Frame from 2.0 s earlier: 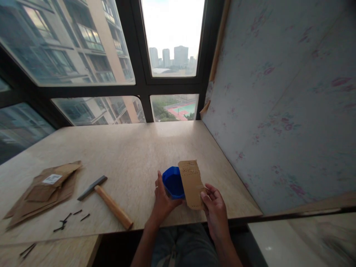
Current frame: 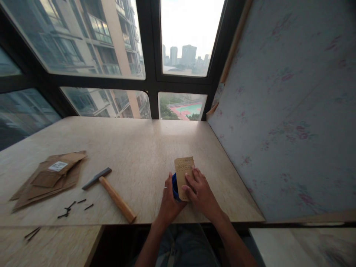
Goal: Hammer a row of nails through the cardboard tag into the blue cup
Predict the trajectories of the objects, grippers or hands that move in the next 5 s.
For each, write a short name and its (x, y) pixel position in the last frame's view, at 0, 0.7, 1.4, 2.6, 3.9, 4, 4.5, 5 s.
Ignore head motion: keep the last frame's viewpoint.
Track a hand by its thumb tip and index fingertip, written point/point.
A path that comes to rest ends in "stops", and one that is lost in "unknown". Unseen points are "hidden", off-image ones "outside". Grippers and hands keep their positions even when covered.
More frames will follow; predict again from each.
blue plastic cup: (176, 186) (177, 187) (185, 186) (190, 184) stops
wooden-handled hammer: (112, 193) (112, 193) (112, 193) (110, 189) (209, 259) (214, 251) (226, 233) (223, 208)
small black nail: hidden hidden hidden hidden hidden (86, 223) (173, 171) (186, 166)
left hand: (187, 196)/(170, 174) (185, 194)/(171, 175) (182, 201)/(167, 177) (27, 240)/(34, 236) unknown
right hand: (184, 186)/(185, 174) (181, 188)/(184, 175) (189, 184)/(191, 171) (120, 199)/(118, 200) outside outside (223, 251)/(219, 249) (217, 212)/(213, 214)

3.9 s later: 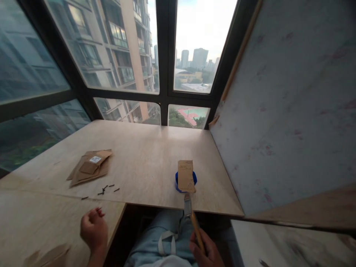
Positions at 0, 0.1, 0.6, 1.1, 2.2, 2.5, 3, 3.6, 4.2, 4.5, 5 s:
wooden-handled hammer: (195, 222) (198, 219) (209, 211) (209, 197) (205, 195) (205, 195) (203, 189) stops
small black nail: hidden (121, 196) (177, 169) (187, 167) (188, 167) stops
right hand: (192, 241)/(190, 242) (197, 239)/(195, 239) (204, 220)/(203, 222) (204, 200)/(203, 202) (201, 197)/(199, 198) (201, 197)/(200, 198) (197, 188)/(198, 192) (193, 185)/(195, 190) stops

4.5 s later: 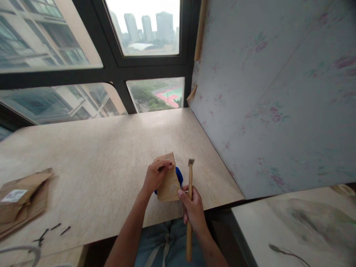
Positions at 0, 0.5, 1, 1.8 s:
wooden-handled hammer: (190, 191) (191, 189) (198, 178) (192, 177)
left hand: (170, 165)/(172, 164) (170, 167)/(171, 159) (171, 167)/(171, 160) (171, 168)/(170, 156)
right hand: (180, 189)/(184, 192) (181, 189)/(185, 190) (197, 186)/(193, 182) (193, 186)/(190, 183)

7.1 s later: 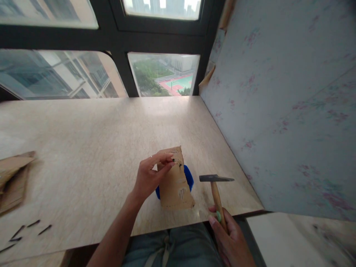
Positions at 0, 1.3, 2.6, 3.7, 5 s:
wooden-handled hammer: (217, 201) (219, 201) (205, 177) (201, 181) (202, 178)
left hand: (172, 163)/(173, 157) (173, 166)/(176, 157) (175, 166)/(178, 158) (177, 169)/(177, 157) (181, 172)/(177, 157)
right hand: (212, 216)/(209, 211) (214, 215)/(210, 211) (204, 191)/(200, 195) (202, 190)/(201, 198) (203, 188)/(205, 197)

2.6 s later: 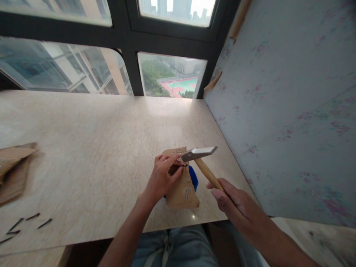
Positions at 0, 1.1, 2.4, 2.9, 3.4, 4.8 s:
wooden-handled hammer: (212, 178) (207, 182) (208, 179) (212, 179) (207, 185) (206, 186)
left hand: (181, 166)/(184, 159) (182, 169)/(184, 157) (186, 172)/(183, 157) (185, 170)/(186, 161) (184, 167)/(187, 164) (183, 168)/(184, 166)
right hand: (211, 191)/(206, 196) (209, 191)/(206, 199) (210, 189)/(210, 198) (206, 188)/(205, 189) (194, 191)/(197, 187) (194, 191)/(197, 186)

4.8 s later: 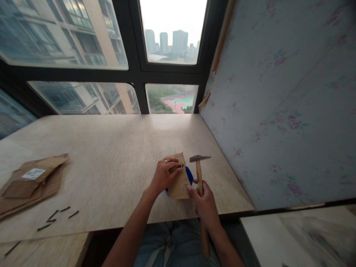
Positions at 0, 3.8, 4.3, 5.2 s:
wooden-handled hammer: (200, 182) (249, 230) (232, 217) (205, 198)
left hand: (180, 168)/(182, 166) (159, 202)/(157, 196) (158, 199)/(156, 195) (157, 198)/(157, 194)
right hand: (190, 186)/(193, 184) (245, 258)/(233, 238) unknown

